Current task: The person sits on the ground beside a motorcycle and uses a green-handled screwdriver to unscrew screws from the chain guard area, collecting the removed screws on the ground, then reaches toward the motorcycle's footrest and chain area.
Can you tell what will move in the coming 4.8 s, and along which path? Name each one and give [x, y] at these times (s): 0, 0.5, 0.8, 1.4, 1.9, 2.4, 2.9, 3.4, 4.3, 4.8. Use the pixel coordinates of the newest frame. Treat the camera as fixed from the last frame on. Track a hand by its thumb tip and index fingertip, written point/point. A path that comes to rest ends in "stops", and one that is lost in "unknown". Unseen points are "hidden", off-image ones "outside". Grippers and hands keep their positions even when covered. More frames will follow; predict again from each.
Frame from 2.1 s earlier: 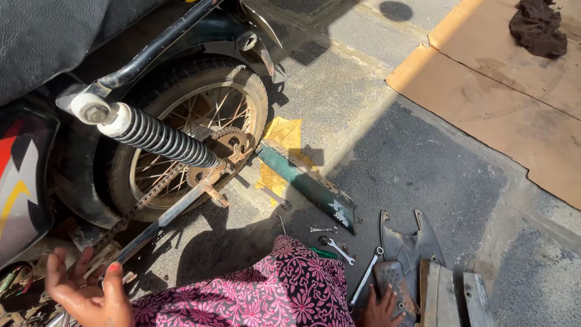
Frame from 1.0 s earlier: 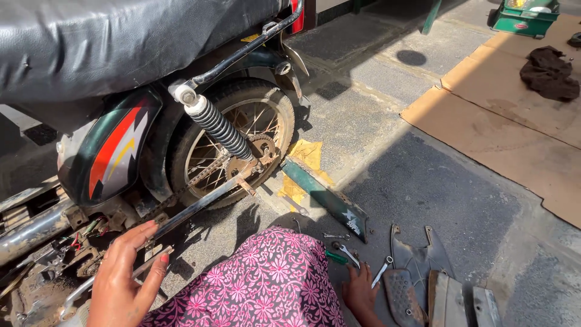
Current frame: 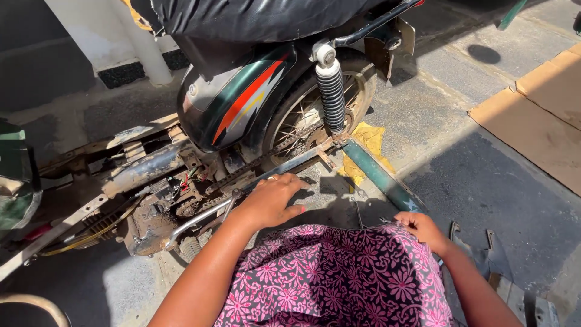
left hand: [302, 212]/[306, 188] [213, 221]/[184, 202] [163, 280]/[117, 280] [240, 228]/[220, 205] [235, 218]/[241, 196] [244, 206]/[253, 184] [257, 192]/[263, 176] [245, 190]/[254, 176] [208, 215]/[205, 195] [151, 287]/[129, 289]
right hand: [396, 237]/[395, 234] [406, 192]/[404, 193] [365, 201]/[364, 193] [353, 148]/[343, 159] [354, 147]/[345, 158] [354, 151]/[344, 161] [357, 148]/[347, 158] [356, 146]/[348, 159] [350, 157]/[348, 167] [338, 177]/[343, 176]

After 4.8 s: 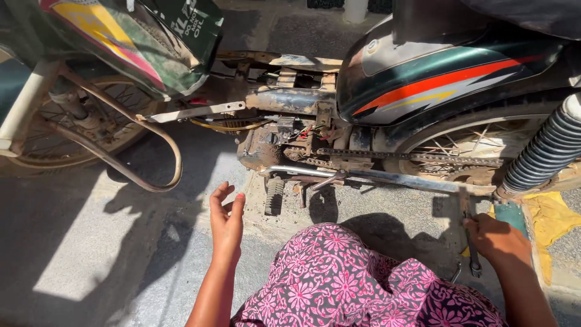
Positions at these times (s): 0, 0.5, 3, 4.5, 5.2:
left hand: [238, 194]/[225, 183] [275, 193]/[276, 195] [177, 139]/[175, 131] [234, 165]/[230, 170] [237, 162]/[230, 169]
right hand: [467, 220]/[473, 223] [411, 197]/[412, 181] unknown

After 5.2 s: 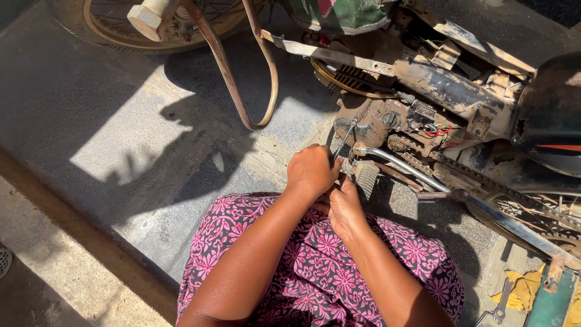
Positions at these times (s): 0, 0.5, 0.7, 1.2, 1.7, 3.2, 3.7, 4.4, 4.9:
green-handled screwdriver: [334, 159] [334, 161] [339, 165] [342, 168] [340, 176] [336, 170] [339, 171] [341, 175] [344, 178]
small metal screw: [354, 122] [361, 123] [366, 123] [357, 126] [359, 134] [362, 131] stops
left hand: [341, 162]/[326, 163] [344, 162]/[328, 163] [345, 175]/[324, 176] [340, 169]/[332, 181] [344, 182]/[327, 189] [344, 174]/[321, 180] [336, 166]/[327, 160] [343, 171]/[342, 184] [352, 177]/[335, 177]
right hand: [325, 181]/[322, 171] [321, 189]/[318, 185] [324, 184]/[326, 184] [333, 190]/[336, 187] [331, 219]/[344, 201] [324, 210]/[338, 191] [316, 210]/[334, 200] [326, 198]/[323, 185] [326, 194]/[325, 187]

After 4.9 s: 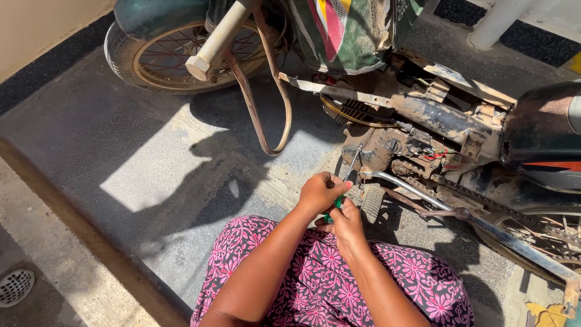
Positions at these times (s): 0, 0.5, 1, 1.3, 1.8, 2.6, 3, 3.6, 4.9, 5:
left hand: [350, 187]/[336, 188] [355, 190]/[338, 193] [358, 183]/[339, 186] [351, 185]/[338, 187] [340, 179]/[339, 185] [343, 188]/[328, 189] [334, 183]/[335, 179] [335, 184]/[330, 176] [337, 184]/[327, 173] [340, 186]/[325, 171]
right hand: [328, 202]/[327, 197] [331, 199]/[328, 197] [340, 204]/[333, 196] [328, 207]/[341, 194] [327, 206]/[325, 203] [327, 202]/[329, 203] [330, 205]/[324, 205] [331, 205]/[327, 201] [335, 205]/[326, 206] [330, 205]/[325, 207]

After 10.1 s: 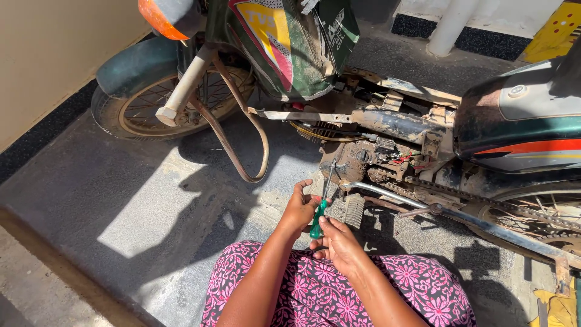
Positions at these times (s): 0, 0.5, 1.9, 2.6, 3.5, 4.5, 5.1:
green-handled screwdriver: [323, 203] [327, 207] [325, 224] stops
left hand: [320, 199]/[310, 183] [320, 207]/[330, 200] [336, 156]/[328, 160] [333, 155]/[326, 160] [335, 156]/[325, 161] [330, 154]/[326, 168] [329, 154]/[324, 166]
right hand: [319, 221]/[313, 222] [324, 223]/[317, 217] [332, 231]/[340, 226] stops

